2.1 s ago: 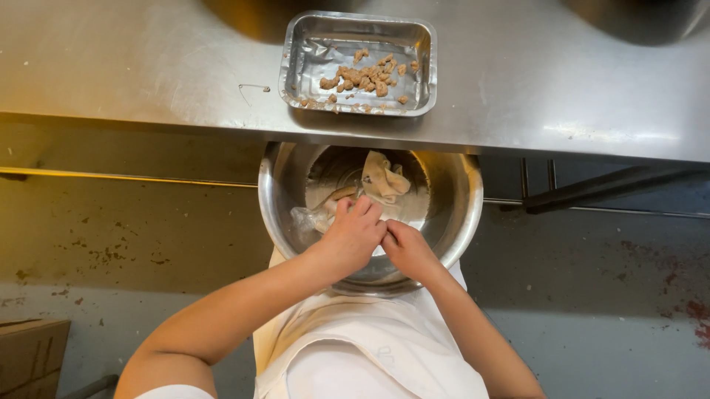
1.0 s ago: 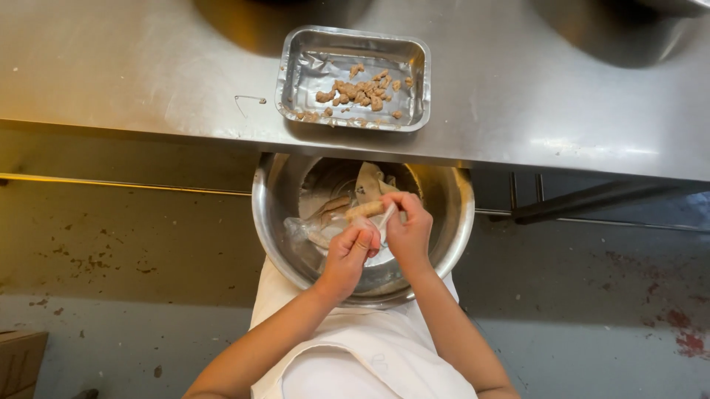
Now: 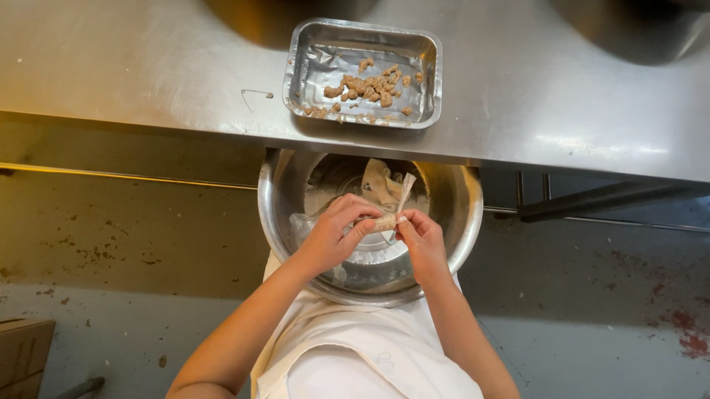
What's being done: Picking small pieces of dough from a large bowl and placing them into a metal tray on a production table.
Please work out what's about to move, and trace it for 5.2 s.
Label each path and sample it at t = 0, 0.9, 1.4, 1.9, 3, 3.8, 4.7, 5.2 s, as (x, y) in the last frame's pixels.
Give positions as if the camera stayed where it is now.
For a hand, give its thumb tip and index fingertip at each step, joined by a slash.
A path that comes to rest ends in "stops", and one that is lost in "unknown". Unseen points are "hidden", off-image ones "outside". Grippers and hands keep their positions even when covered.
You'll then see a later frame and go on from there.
small sausage in clear casing: (383, 223) (355, 233) hidden hidden (393, 239) (381, 245) (432, 247) (421, 230)
white cloth with printed pattern: (380, 185) (380, 185) (380, 185) (380, 185) (380, 185) (380, 185) (427, 229) (393, 235)
left hand: (374, 221)/(381, 215) (323, 196)/(329, 178) (364, 252)/(384, 231) (414, 224)/(407, 222) (391, 221)/(395, 236) (377, 247)/(381, 243) (425, 229)/(426, 200) (413, 205)/(411, 209)
right hand: (399, 217)/(395, 220) (376, 252)/(370, 265) (387, 250)/(386, 264) (445, 251)/(437, 260) (384, 240)/(385, 233) (383, 248)/(385, 241) (438, 223)/(426, 223) (431, 235)/(422, 239)

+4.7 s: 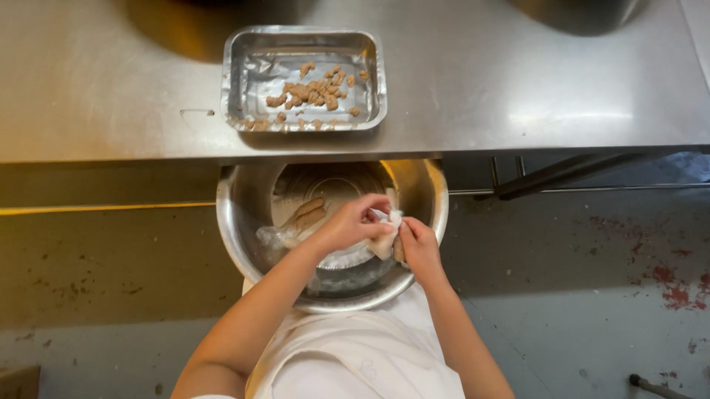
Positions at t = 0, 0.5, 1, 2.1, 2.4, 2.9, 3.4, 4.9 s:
small sausage in clear casing: (399, 248) (385, 234) (167, 5) hidden hidden hidden hidden hidden
small sausage in clear casing: (308, 207) (308, 207) hidden (325, 250) (310, 243) (313, 235) (403, 239) hidden
white cloth with printed pattern: (385, 235) (343, 250) (305, 275) stops
left hand: (390, 232)/(389, 202) (373, 210)/(371, 214) (181, 69)/(129, 6) (269, 194)/(260, 175) (317, 215)/(325, 220) (314, 241)/(330, 226) (350, 194)/(354, 193) (331, 226)/(346, 232)
right hand: (403, 223)/(392, 224) (396, 237)/(388, 242) (306, 217)/(284, 204) (328, 228)/(323, 240) (320, 230)/(310, 232) (328, 233)/(322, 244) (410, 243)/(409, 256) (332, 217)/(329, 215)

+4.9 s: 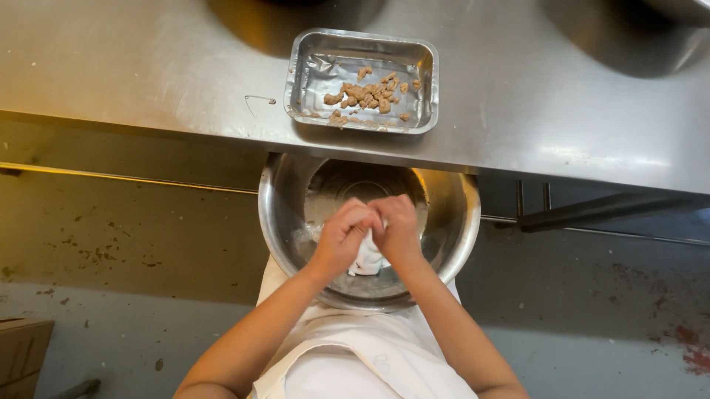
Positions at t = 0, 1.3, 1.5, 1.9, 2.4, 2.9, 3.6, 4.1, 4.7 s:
small sausage in clear casing: hidden (381, 213) (387, 212) (382, 235) (380, 236) (379, 255) (420, 256) (425, 252) hidden
white cloth with printed pattern: (368, 256) (368, 256) (368, 256) (368, 256) (368, 256) (368, 256) (386, 240) (434, 228) (404, 215)
open safety pin: (257, 101) (355, 183) (316, 150) (258, 101) stops
left hand: (373, 217)/(385, 226) (324, 179)/(345, 180) (371, 204)/(365, 210) (250, 85)/(253, 85) (376, 237)/(375, 238) (378, 259)/(379, 254) (383, 233)/(386, 229) (431, 208)/(427, 215) (331, 117)/(333, 76)
right hand: (369, 212)/(366, 210) (404, 199)/(400, 201) (391, 202)/(387, 205) (399, 224)/(397, 222) (383, 239)/(380, 238) (383, 258)/(387, 249) (425, 239)/(416, 237) (421, 244)/(414, 240) (343, 227)/(324, 216)

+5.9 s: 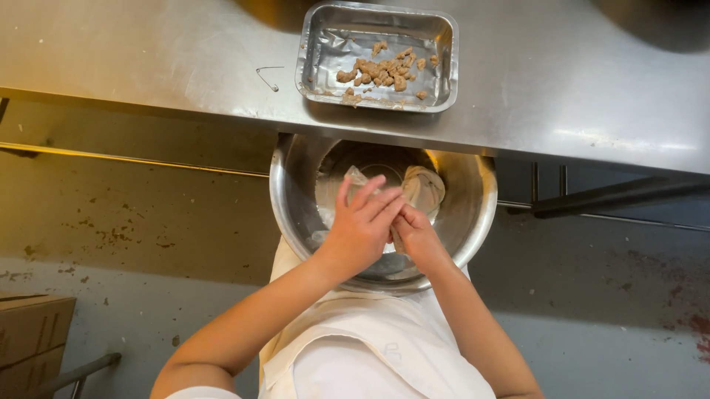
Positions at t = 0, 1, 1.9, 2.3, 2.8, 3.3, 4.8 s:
small sausage in clear casing: (396, 235) (428, 203) (389, 219) (383, 246) (382, 256) (372, 260) (387, 213)
open safety pin: (266, 76) (266, 76) (266, 76) (266, 76) (266, 76) (266, 76) (254, 42)
left hand: (390, 215)/(403, 200) (355, 189)/(355, 154) (393, 197)/(392, 212) (268, 99)/(254, 66) (264, 103)/(265, 92) (221, 81)/(222, 74) (238, 56)/(242, 53)
right hand: (391, 212)/(386, 224) (427, 207)/(424, 209) (397, 215)/(395, 215) (408, 234)/(402, 237) (401, 248)/(399, 253) (394, 251)/(390, 253) (413, 207)/(406, 212)

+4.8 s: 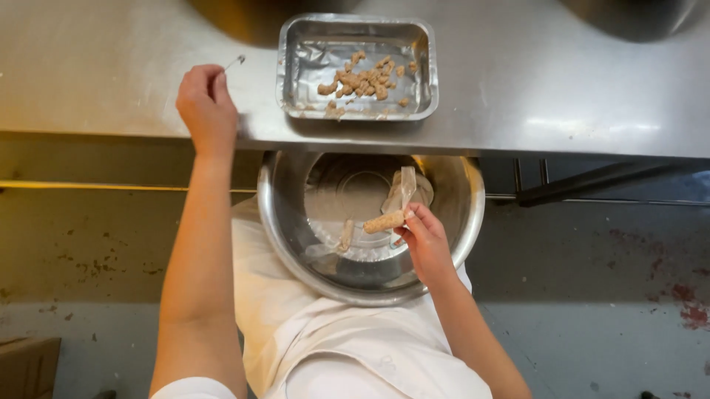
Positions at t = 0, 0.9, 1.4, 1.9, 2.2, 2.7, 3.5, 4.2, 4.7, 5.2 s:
small sausage in clear casing: (384, 223) (400, 243) (393, 245) (388, 241) (413, 229) (426, 239) (408, 244) (360, 169) (358, 162) (358, 162)
small sausage in clear casing: (346, 235) (346, 235) (346, 235) (346, 235) (346, 235) (346, 235) (347, 234) (348, 233) (353, 201) (362, 258)
white cloth with printed pattern: (406, 193) (406, 193) (406, 193) (406, 193) (406, 193) (408, 203) (403, 214) (401, 188) stops
open safety pin: (233, 62) (243, 87) stops
left hand: (218, 78)/(222, 74) (398, 243)/(394, 242) (394, 241)/(396, 244) (386, 238)/(381, 242) (411, 222)/(408, 227) (390, 233)/(391, 226) (404, 207)/(403, 217) (344, 172)/(349, 160) (346, 220)/(337, 211) (329, 177)/(338, 188)
right hand: (408, 213)/(402, 219) (402, 244)/(408, 235) (399, 247)/(399, 246) (393, 242)/(394, 239) (415, 232)/(409, 229) (433, 220)/(424, 217) (409, 231)/(405, 237) (361, 230)/(355, 225) (348, 205)/(344, 212) (366, 231)/(361, 238)

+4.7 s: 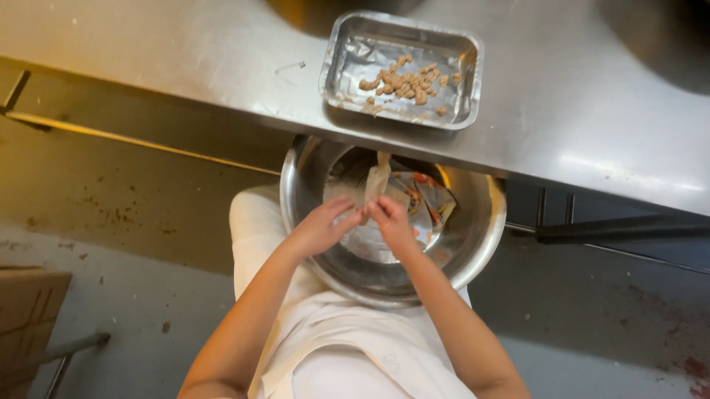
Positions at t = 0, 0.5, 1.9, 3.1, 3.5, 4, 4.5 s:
small sausage in clear casing: (372, 199) (370, 256) (415, 211) (387, 199) (397, 203) (400, 210) (409, 239)
open safety pin: (288, 70) (288, 70) (288, 70) (324, 148) (301, 118) (270, 77) (270, 77)
left hand: (362, 216)/(354, 206) (354, 170)/(361, 182) (375, 205)/(370, 159) (310, 138)/(320, 138) (387, 194)/(381, 202) (339, 114)/(349, 115) (404, 241)/(402, 241)
right hand: (367, 202)/(361, 208) (381, 229)/(374, 235) (419, 215)/(419, 222) (413, 188)/(408, 191) (404, 197)/(399, 202) (418, 208)/(416, 207) (411, 239)/(415, 230)

